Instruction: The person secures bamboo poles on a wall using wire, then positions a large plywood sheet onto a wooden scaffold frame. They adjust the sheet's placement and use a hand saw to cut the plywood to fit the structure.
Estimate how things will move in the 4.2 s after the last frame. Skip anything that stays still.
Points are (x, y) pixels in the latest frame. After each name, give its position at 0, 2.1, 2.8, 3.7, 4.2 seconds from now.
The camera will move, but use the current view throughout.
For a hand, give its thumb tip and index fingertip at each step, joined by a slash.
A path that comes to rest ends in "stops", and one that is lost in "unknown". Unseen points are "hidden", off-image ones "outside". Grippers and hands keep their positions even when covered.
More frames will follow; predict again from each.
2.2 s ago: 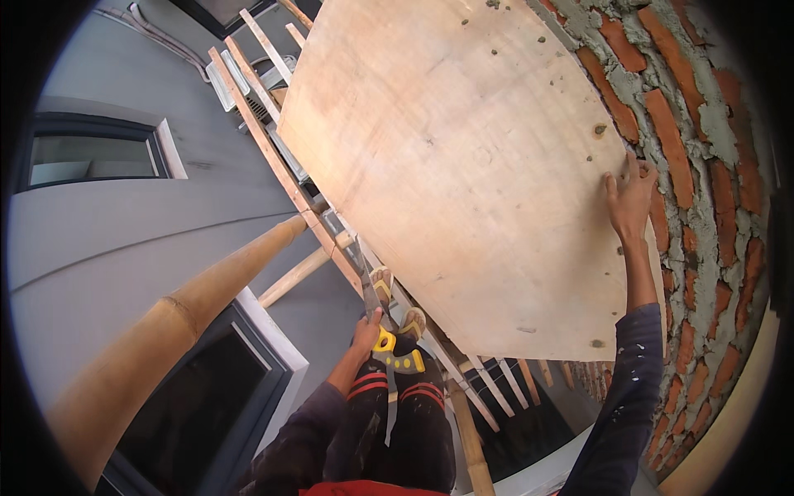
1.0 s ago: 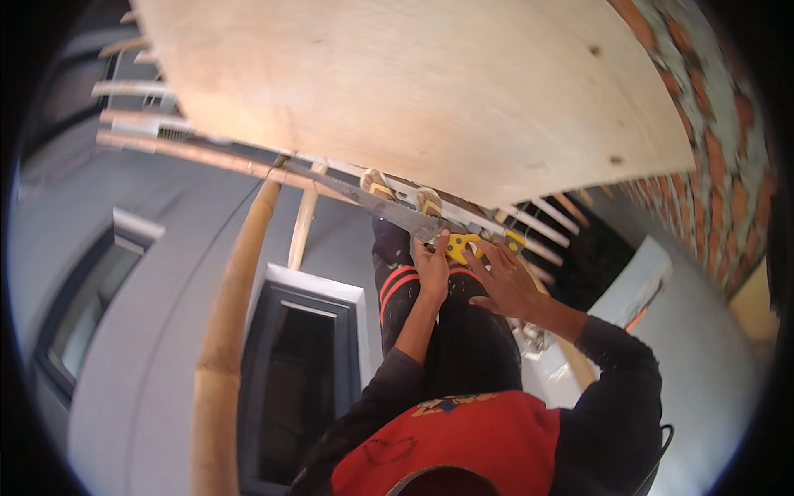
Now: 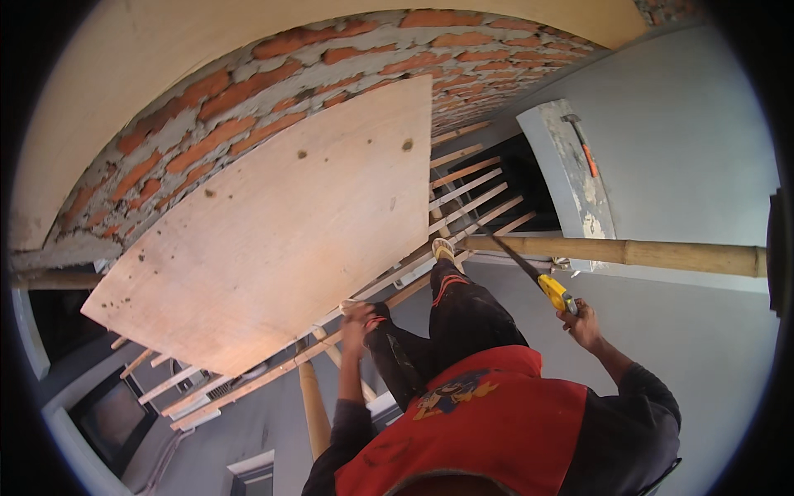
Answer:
hand saw with yellow handle: (536, 275) (575, 193) stops
left hand: (360, 310)/(364, 303) (473, 230)/(463, 236) (537, 246)/(535, 252) (475, 275)/(473, 271) (495, 239)/(494, 239)
right hand: (559, 313)/(562, 308) (542, 131)/(540, 122) (529, 112)/(522, 108) (504, 97)/(495, 93) (456, 119)/(439, 124)

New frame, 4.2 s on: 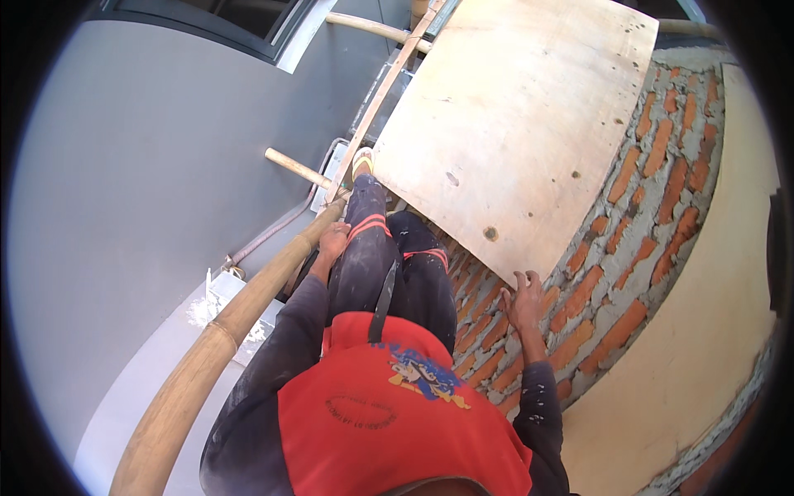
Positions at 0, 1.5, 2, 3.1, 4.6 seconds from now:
large plywood sheet: (515, 118) (512, 129) (509, 130) (495, 116) (482, 137)
left hand: (348, 226)/(345, 227) (419, 206)/(433, 209) (415, 203)/(426, 211) (381, 188)/(380, 198) (363, 102)/(360, 113)
right hand: (507, 292)/(518, 275) (549, 250)/(570, 236) (557, 247)/(582, 239) (556, 220)/(575, 207) (573, 246)/(585, 252)

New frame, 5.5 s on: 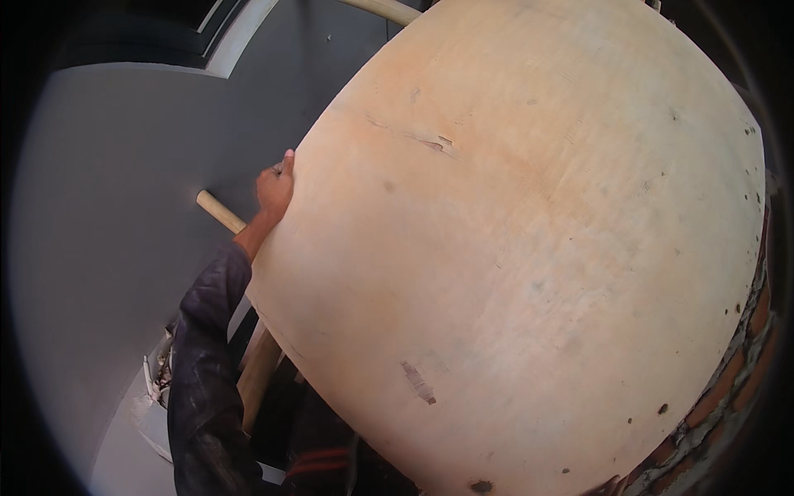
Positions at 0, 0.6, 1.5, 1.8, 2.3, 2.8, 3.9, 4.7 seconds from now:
large plywood sheet: (527, 236) (554, 250) (566, 227) (561, 222) (543, 264) (560, 266) (562, 336) (527, 372)
left hand: (292, 151)/(291, 167) (321, 168)/(314, 170) (340, 306)/(327, 313) (338, 304)/(342, 309) (346, 330)/(349, 332) (348, 339)/(361, 358) (328, 359)/(339, 376) (320, 379)/(333, 393)
right hand: (613, 488)/(616, 477) (603, 477)/(615, 466) (603, 461)/(610, 453) (603, 455)/(608, 448) (596, 464)/(604, 449) (592, 487)/(615, 465) outside outside

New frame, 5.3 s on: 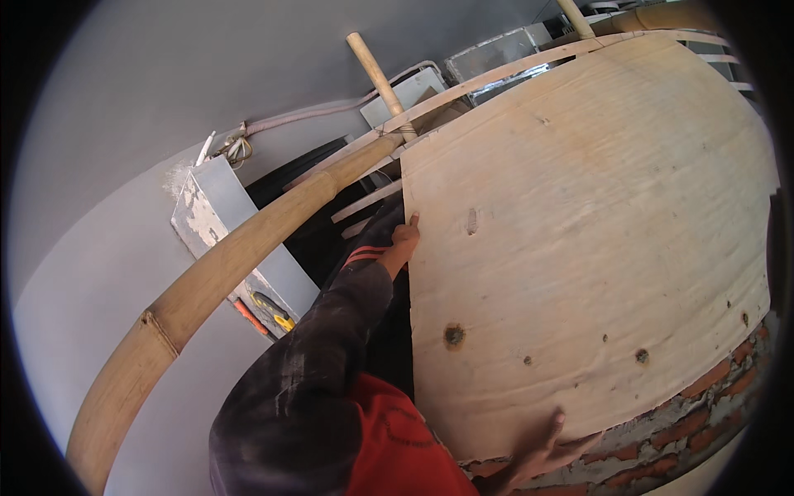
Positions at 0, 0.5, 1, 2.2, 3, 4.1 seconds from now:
large plywood sheet: (602, 223) (614, 196) (612, 188) (609, 209) (617, 211) (615, 204)
left hand: (418, 211)/(410, 231) (409, 204)/(407, 227) (411, 203)/(404, 224) (413, 211)/(409, 233) (406, 211)/(407, 216) (387, 222)/(382, 216)
right hand: (568, 411)/(603, 418) (553, 418)/(595, 426) (539, 415)/(582, 429) (557, 407)/(577, 410) (542, 385)/(558, 384) (547, 362)/(551, 361)

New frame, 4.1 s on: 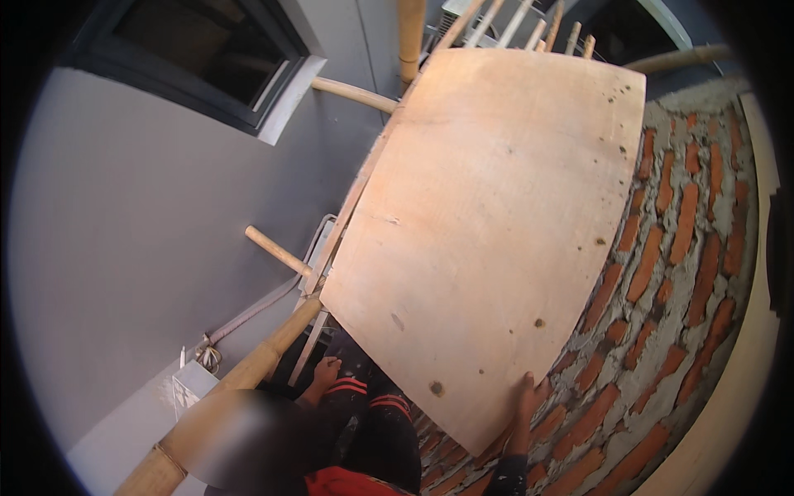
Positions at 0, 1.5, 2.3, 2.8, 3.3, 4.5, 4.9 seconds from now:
large plywood sheet: (484, 223) (434, 199) (427, 157) (380, 126) (370, 77) (429, 184) (493, 238)
left hand: (339, 361)/(335, 360) (361, 445)/(356, 416) (284, 423)/(281, 393) (272, 413)/(265, 377) (252, 408)/(245, 378) (348, 465)/(329, 454) (410, 451)/(362, 446)
right hand: (531, 375)/(537, 372) (379, 389)/(410, 368) (521, 429)/(535, 395) (535, 300)/(547, 240) (464, 62)/outside (504, 9)/(482, 26) (548, 3)/(525, 17)

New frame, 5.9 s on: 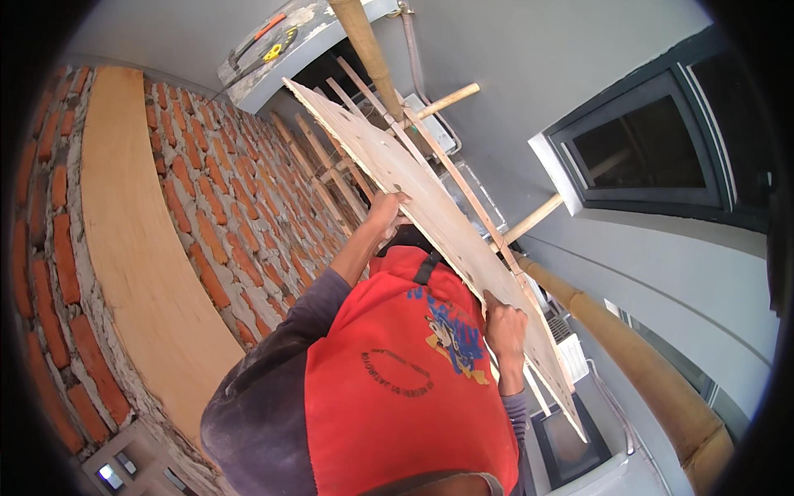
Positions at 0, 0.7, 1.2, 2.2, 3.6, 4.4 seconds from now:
large plywood sheet: (444, 229) (437, 206) (450, 210) (441, 221) (454, 235) (435, 221)
left hand: (407, 197)/(409, 192) (391, 169)/(393, 164) (380, 166)/(383, 165) (375, 184)/(378, 182) (346, 174)/(350, 173) (354, 177)/(358, 181)
right hand: (494, 313)/(489, 294) (468, 283)/(465, 262) (500, 287)/(504, 277) (517, 380)/(521, 377) (510, 382)/(513, 378) (509, 379)/(510, 373)

